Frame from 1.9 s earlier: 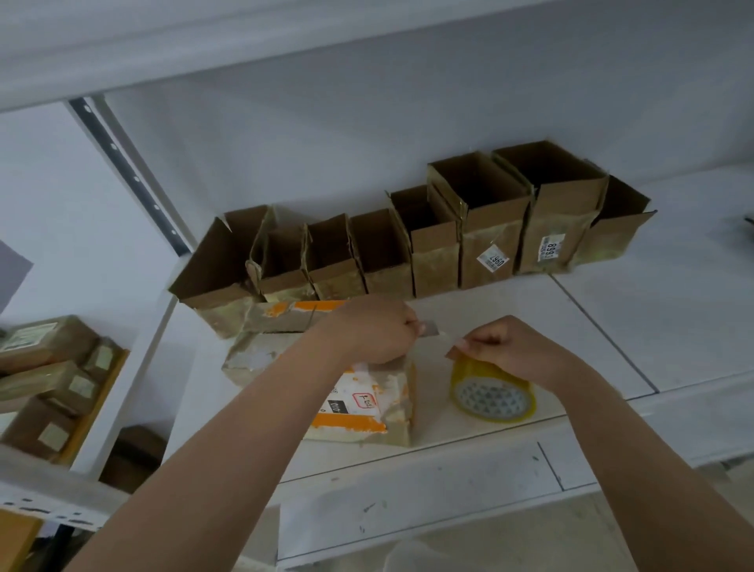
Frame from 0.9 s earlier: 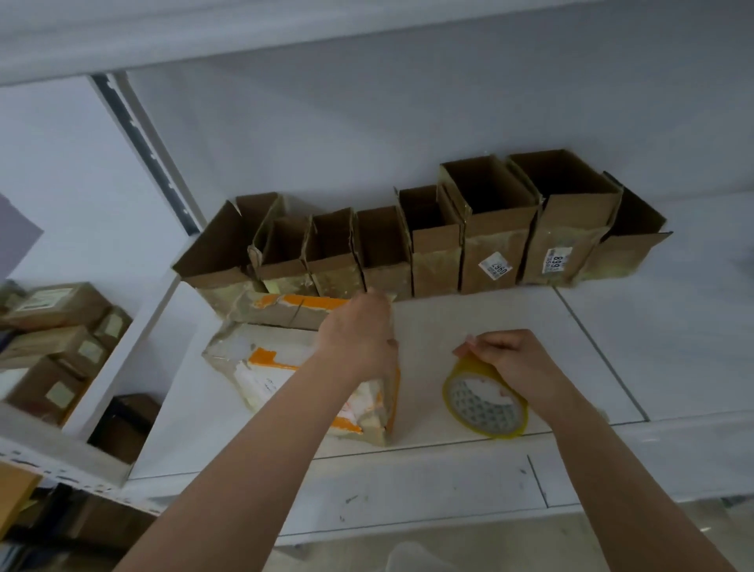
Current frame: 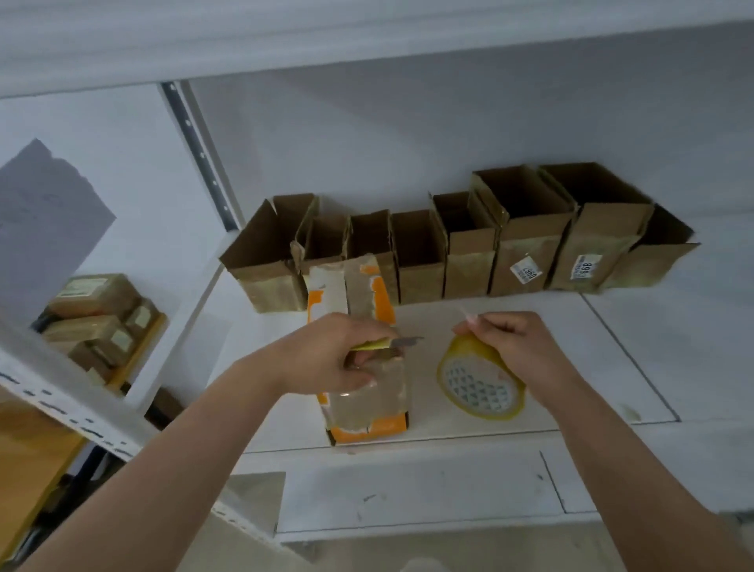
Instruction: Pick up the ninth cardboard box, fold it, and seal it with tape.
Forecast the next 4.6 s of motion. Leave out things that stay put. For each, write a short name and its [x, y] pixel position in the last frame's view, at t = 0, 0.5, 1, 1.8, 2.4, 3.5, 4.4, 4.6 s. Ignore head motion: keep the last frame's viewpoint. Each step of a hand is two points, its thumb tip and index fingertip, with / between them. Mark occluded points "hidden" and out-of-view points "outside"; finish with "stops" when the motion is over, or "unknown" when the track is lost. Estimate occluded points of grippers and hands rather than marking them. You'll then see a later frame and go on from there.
yellow tape roll: [481, 377] [424, 400] [486, 390] [449, 405] [454, 408] [510, 420] [528, 432] [521, 424]
yellow utility knife: [383, 344] [351, 303] [241, 349] [296, 393] [350, 282] [442, 364] hidden hidden
left hand: [378, 378]/[404, 344] [411, 313]/[388, 346] [275, 335]/[272, 374] [313, 378]/[328, 417] [354, 283]/[366, 328] [420, 351]/[404, 370] [431, 322]/[379, 290] [410, 329]/[370, 313]
right hand: [465, 313]/[454, 326] [398, 327]/[398, 333] [437, 332]/[449, 331] [410, 369]/[421, 373] [410, 367]/[419, 372] [455, 360]/[451, 376] [482, 363]/[476, 381] [480, 355]/[473, 370]

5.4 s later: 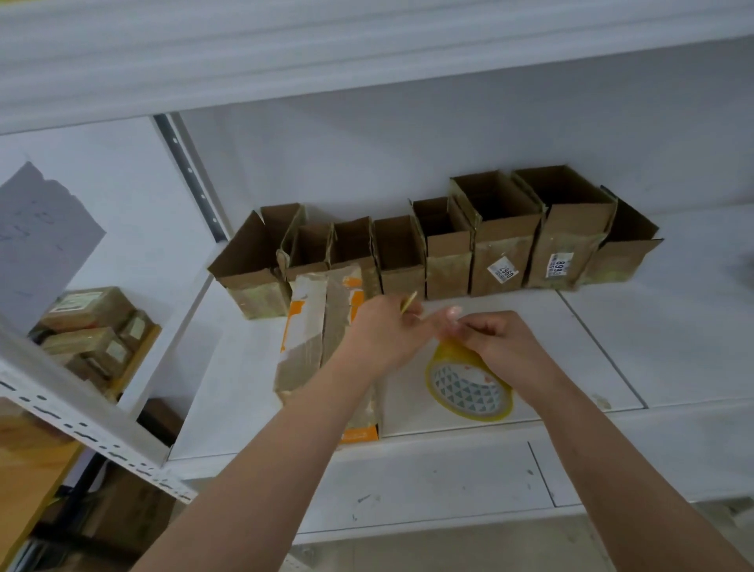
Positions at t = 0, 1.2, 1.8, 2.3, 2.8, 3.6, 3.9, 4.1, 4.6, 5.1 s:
cardboard box with orange patches: [325, 348] [325, 348] [313, 360] [320, 359] [327, 363] [336, 362] [331, 370] [323, 377] [319, 381] [317, 381]
yellow tape roll: [469, 382] [486, 368] [486, 374] stops
yellow utility knife: [409, 303] [243, 386] hidden hidden [246, 429] stops
left hand: [461, 306]/[423, 323] [258, 392]/[253, 389] [303, 370]/[311, 336] [317, 394]/[318, 346] [327, 396]/[329, 346] [333, 342]/[342, 332] [316, 377]/[326, 361] [308, 400]/[317, 377] [302, 405]/[309, 381] [312, 405]/[316, 388]
right hand: [442, 315]/[437, 335] [468, 388]/[463, 367] [323, 359]/[325, 333] [332, 392]/[327, 348] [345, 382]/[345, 346] [359, 351]/[362, 311] [352, 391]/[381, 337] [350, 405]/[366, 363] [364, 407]/[357, 349] [356, 390]/[349, 353]

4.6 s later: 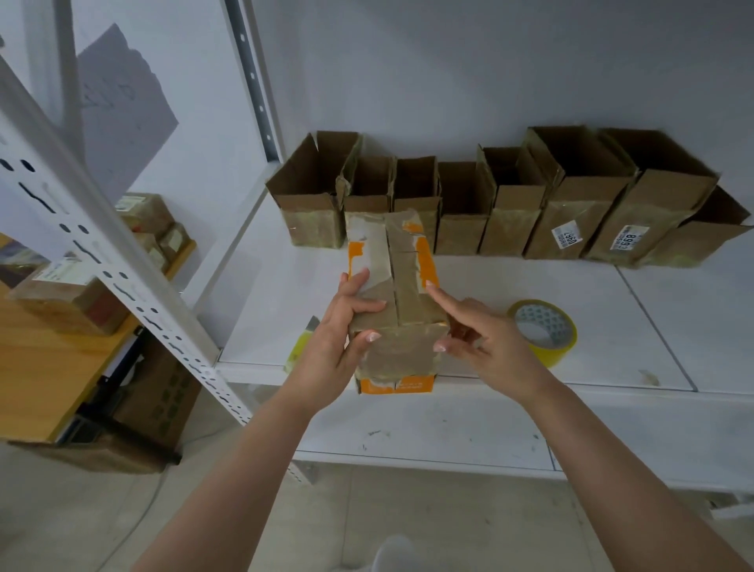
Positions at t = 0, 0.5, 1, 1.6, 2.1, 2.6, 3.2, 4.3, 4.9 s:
cardboard box with orange patches: [396, 304] [394, 304] [392, 310] [407, 263] [430, 307] [419, 303] stops
yellow tape roll: [542, 331] [542, 331] [542, 331] [542, 331] [542, 331] [538, 331] [533, 267] [554, 342] [494, 366]
left hand: [379, 323]/[382, 304] [384, 327]/[388, 312] [444, 242]/[354, 214] [426, 309]/[459, 189] [385, 278]/[432, 242] [436, 271]/[427, 248] [520, 222]/[480, 233] [343, 288]/[325, 317] [357, 318]/[366, 355]
right hand: [432, 338]/[432, 281] [430, 320]/[424, 284] [442, 311]/[432, 274] [567, 201]/[551, 187] [483, 290]/[481, 295] [529, 343]/[524, 320] [512, 280]/[513, 278] [505, 295]/[504, 308] [461, 322]/[461, 339]

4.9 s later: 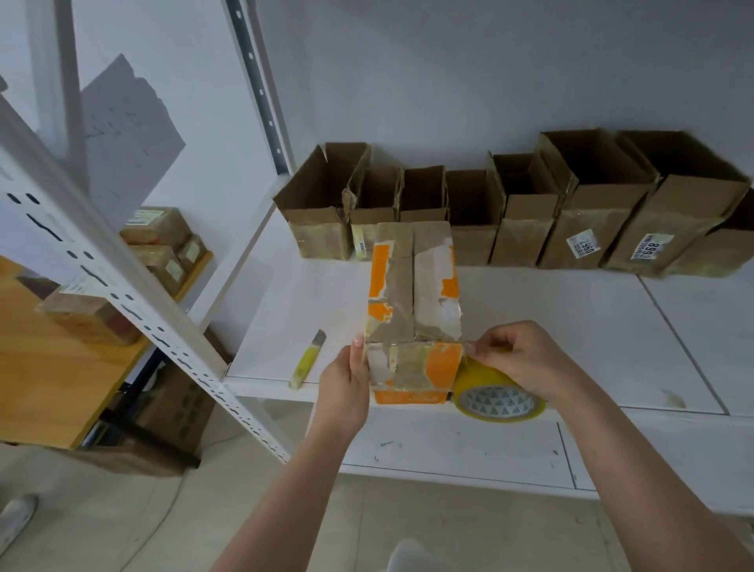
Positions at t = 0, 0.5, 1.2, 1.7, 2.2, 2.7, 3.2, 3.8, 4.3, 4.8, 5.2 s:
cardboard box with orange patches: [413, 314] [413, 314] [412, 317] [415, 322] [417, 320] [407, 316] [398, 322] [391, 317] stops
yellow tape roll: [498, 390] [498, 394] [499, 393] [520, 401] [536, 426] [539, 442] [527, 473] [566, 396] [575, 332] [550, 346] [553, 369]
yellow utility knife: [307, 360] [314, 348] [457, 304] [452, 307] [458, 338] [458, 370] [421, 317] [453, 306] [360, 264] [299, 342] [298, 349]
left hand: [358, 337]/[369, 373] [305, 346]/[302, 358] [459, 277]/[455, 317] [446, 301]/[438, 336] [447, 330]/[425, 361] [456, 357]/[434, 356] [423, 338]/[408, 331] [501, 331]/[457, 324] [389, 263]/[387, 279] [289, 357]/[293, 347] [313, 306]/[315, 293]
right hand: [464, 342]/[466, 358] [461, 342]/[472, 358] [477, 348]/[469, 350] [470, 366]/[467, 358] [477, 371]/[480, 382] [480, 366]/[480, 380] [480, 407]/[480, 417] [509, 322]/[505, 340] [559, 299]/[556, 288] [522, 363]/[529, 343] [448, 318]/[470, 281]

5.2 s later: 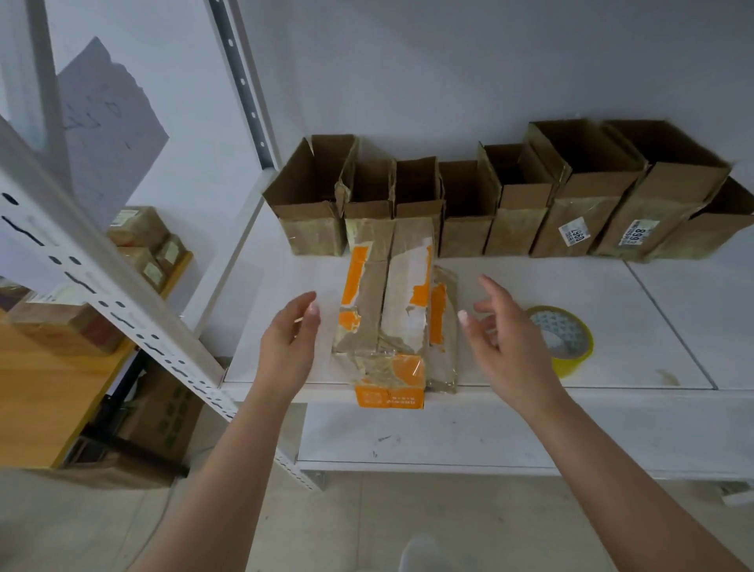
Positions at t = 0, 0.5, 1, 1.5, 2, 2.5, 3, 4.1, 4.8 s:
cardboard box with orange patches: [391, 313] [431, 315] [451, 311] [459, 332] [453, 340] [455, 338] [447, 335] [417, 319] [413, 332]
left hand: [316, 304]/[315, 291] [425, 347]/[419, 296] [459, 337]/[445, 279] [439, 280]/[461, 250] [444, 282]/[438, 265] [415, 269]/[424, 257] [414, 276]/[416, 264] [425, 347]/[432, 319] [458, 378]/[445, 278]
right hand: [460, 311]/[477, 272] [452, 351]/[452, 289] [484, 332]/[482, 280] [521, 320]/[505, 272] [526, 298]/[534, 305] [539, 274]/[503, 225] [514, 271]/[487, 238] [449, 354]/[445, 315] [474, 344]/[468, 308]

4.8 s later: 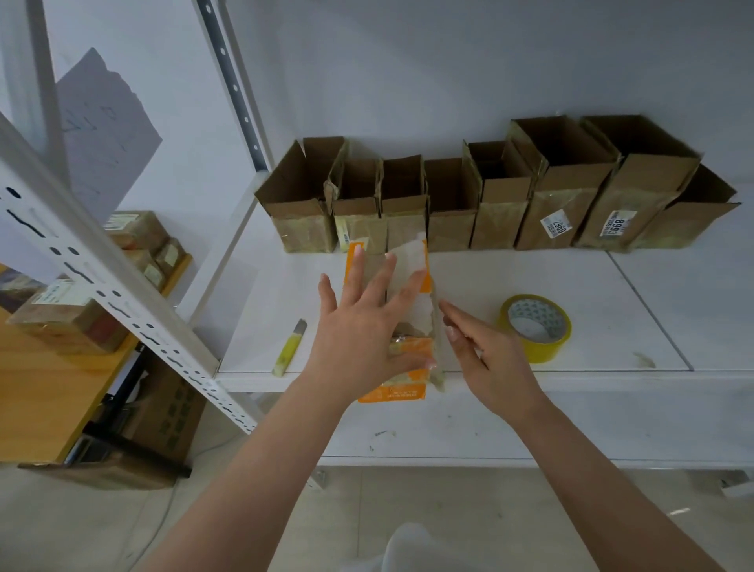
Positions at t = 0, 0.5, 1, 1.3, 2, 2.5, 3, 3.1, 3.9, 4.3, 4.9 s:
cardboard box with orange patches: [395, 318] [382, 295] [389, 288] [401, 263] [733, 250] outside outside outside outside outside outside
left hand: [434, 358]/[420, 264] [370, 294]/[352, 226] [339, 277]/[328, 224] [325, 239]/[349, 234] [617, 223]/[612, 266] outside outside outside [684, 200]/[658, 193] [689, 202]/[668, 175] outside
right hand: [450, 327]/[442, 292] [481, 325]/[470, 310] [438, 310]/[426, 303] [473, 290]/[498, 253] outside outside outside outside outside outside outside

